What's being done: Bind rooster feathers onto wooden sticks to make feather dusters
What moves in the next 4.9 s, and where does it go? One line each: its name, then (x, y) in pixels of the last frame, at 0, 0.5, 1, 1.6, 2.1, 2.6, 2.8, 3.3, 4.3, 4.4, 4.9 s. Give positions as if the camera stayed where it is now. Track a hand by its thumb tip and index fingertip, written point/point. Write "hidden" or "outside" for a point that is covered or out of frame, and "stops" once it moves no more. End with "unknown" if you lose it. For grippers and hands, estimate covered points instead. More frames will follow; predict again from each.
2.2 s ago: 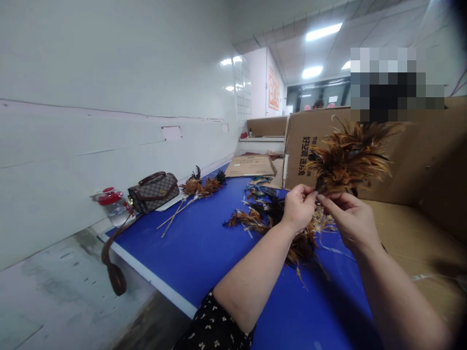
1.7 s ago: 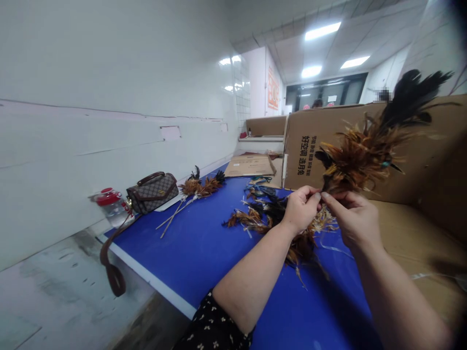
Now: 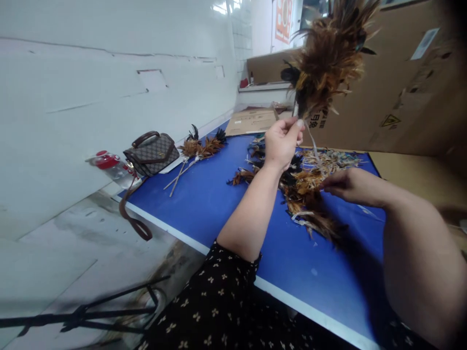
brown and black feather duster: (327, 63) (323, 65) (369, 83) (413, 97) (418, 100) (417, 104) (412, 99) (295, 66) (314, 63) (333, 65) (414, 97)
thin white binding ribbon: (317, 156) (315, 157) (360, 207) (363, 205) (364, 204) (361, 204) (361, 204) (310, 140) (314, 148) (320, 150) (370, 208)
small dark feather tuft: hidden (301, 211) (348, 162) (360, 145) (359, 141) (356, 142) (356, 139) hidden hidden hidden hidden
brown and black feather tuft: (318, 224) (318, 224) (318, 224) (318, 224) (318, 224) (318, 224) (318, 224) (318, 224) (312, 215) (327, 194) (380, 149)
left hand: (303, 110)/(297, 118) (304, 115)/(299, 118) (331, 134)/(321, 136) (348, 146)/(338, 149) (354, 146)/(342, 153) (350, 149)/(343, 155) (347, 146)/(340, 151) (293, 115)/(286, 127) (298, 116)/(297, 126) (314, 121)/(307, 132) (366, 146)/(350, 157)

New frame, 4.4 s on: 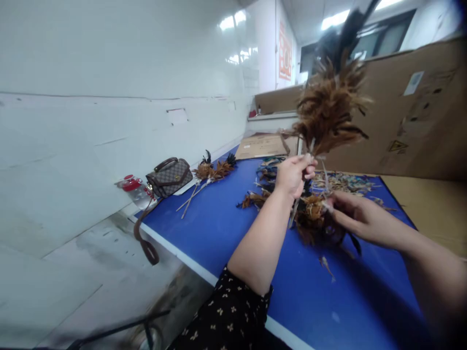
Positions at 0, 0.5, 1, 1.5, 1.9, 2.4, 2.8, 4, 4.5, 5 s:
brown and black feather duster: (328, 109) (406, 134) (421, 131) (388, 138) (408, 150) (420, 155) (406, 142) (308, 116) (295, 107) (306, 111)
thin white binding ribbon: (325, 177) (385, 239) (387, 239) (390, 241) (391, 241) (393, 242) (392, 241) (320, 174) (315, 177) (314, 167)
brown and black feather tuft: (337, 222) (385, 179) (391, 178) (374, 181) hidden hidden hidden hidden hidden hidden
small brown feather tuft: hidden hidden hidden hidden hidden hidden hidden hidden (310, 234) (355, 265)
left hand: (317, 152)/(311, 161) (369, 176)/(356, 185) (379, 182)/(374, 188) (363, 179)/(350, 189) (374, 187)/(354, 197) (380, 192)/(355, 201) (369, 186)/(354, 194) (300, 152)/(303, 156) (281, 143)/(286, 144) (289, 145)/(296, 148)
right hand: (325, 211)/(330, 215) (367, 181)/(363, 183) (370, 179)/(366, 179) (375, 189)/(369, 185) (373, 189)/(358, 189) (375, 185)/(366, 185) (377, 182)/(372, 173) (341, 235)/(337, 242) (305, 226)/(309, 230) unknown

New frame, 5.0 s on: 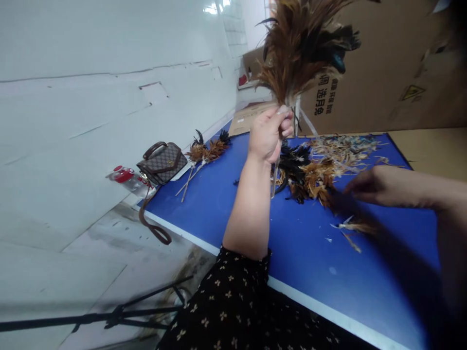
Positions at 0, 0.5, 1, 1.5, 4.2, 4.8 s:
brown and black feather duster: (299, 51) (318, 38) (432, 59) (446, 82) (458, 85) (462, 82)
thin white binding ribbon: (312, 128) (318, 130) (404, 204) (405, 199) (389, 196) (395, 197)
small brown feather tuft: (356, 227) (356, 233) (420, 120) (399, 136) hidden hidden
left hand: (282, 105)/(289, 108) (305, 108)/(299, 116) (365, 136)/(349, 144) (381, 146)/(361, 156) (394, 143)/(366, 155) (404, 141)/(367, 150)

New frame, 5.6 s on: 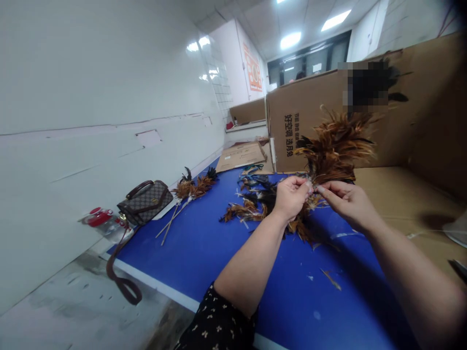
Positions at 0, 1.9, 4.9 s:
brown and black feather duster: (333, 148) (333, 151) (369, 144)
thin white binding ribbon: (343, 234) (377, 229) hidden
left hand: (317, 182)/(308, 186) (290, 180)/(284, 182) (332, 192)/(332, 200)
right hand: (316, 190)/(317, 197) (321, 194)/(332, 195) unknown

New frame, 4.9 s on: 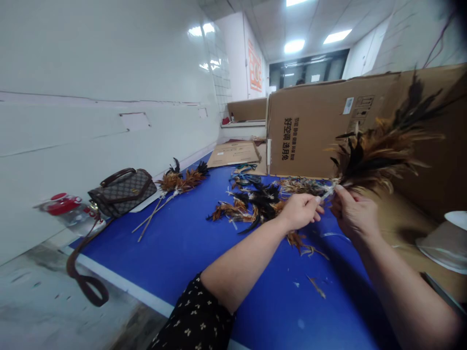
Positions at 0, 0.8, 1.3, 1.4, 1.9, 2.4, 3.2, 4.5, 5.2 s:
brown and black feather duster: (369, 157) (332, 146) (309, 160) (309, 160) (315, 161) (313, 163) (300, 169) (307, 167) (320, 163)
thin white binding ribbon: hidden (334, 237) (327, 237) (327, 237) (325, 238) (326, 238) (381, 251) (325, 238) (328, 237)
left hand: (327, 200)/(326, 208) (340, 211)/(330, 215) (320, 187)/(309, 195) (319, 188)/(309, 196) (321, 189)/(310, 196) (319, 196)/(311, 197) (311, 194)/(306, 198) (317, 194)/(304, 208) (319, 191)/(315, 204)

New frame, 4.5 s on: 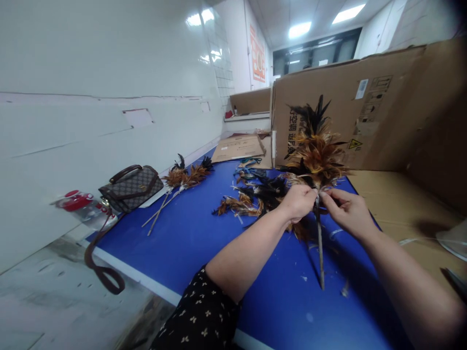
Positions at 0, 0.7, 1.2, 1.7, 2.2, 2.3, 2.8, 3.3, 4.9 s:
brown and black feather duster: (316, 157) (330, 153) (351, 142) (360, 137) (352, 142) (353, 140) (352, 139) (373, 141) (377, 130)
thin white binding ribbon: (336, 232) (339, 231) (351, 232) (355, 235) (348, 233) (349, 235) (339, 236) (343, 234) (359, 231)
left hand: (327, 187)/(313, 201) (329, 183)/(324, 197) (331, 185)/(334, 201) (338, 198)/(333, 209) (332, 187)/(333, 200) (333, 189)/(327, 202) (321, 185)/(315, 201) (326, 196)/(331, 197) (348, 210)/(342, 216)

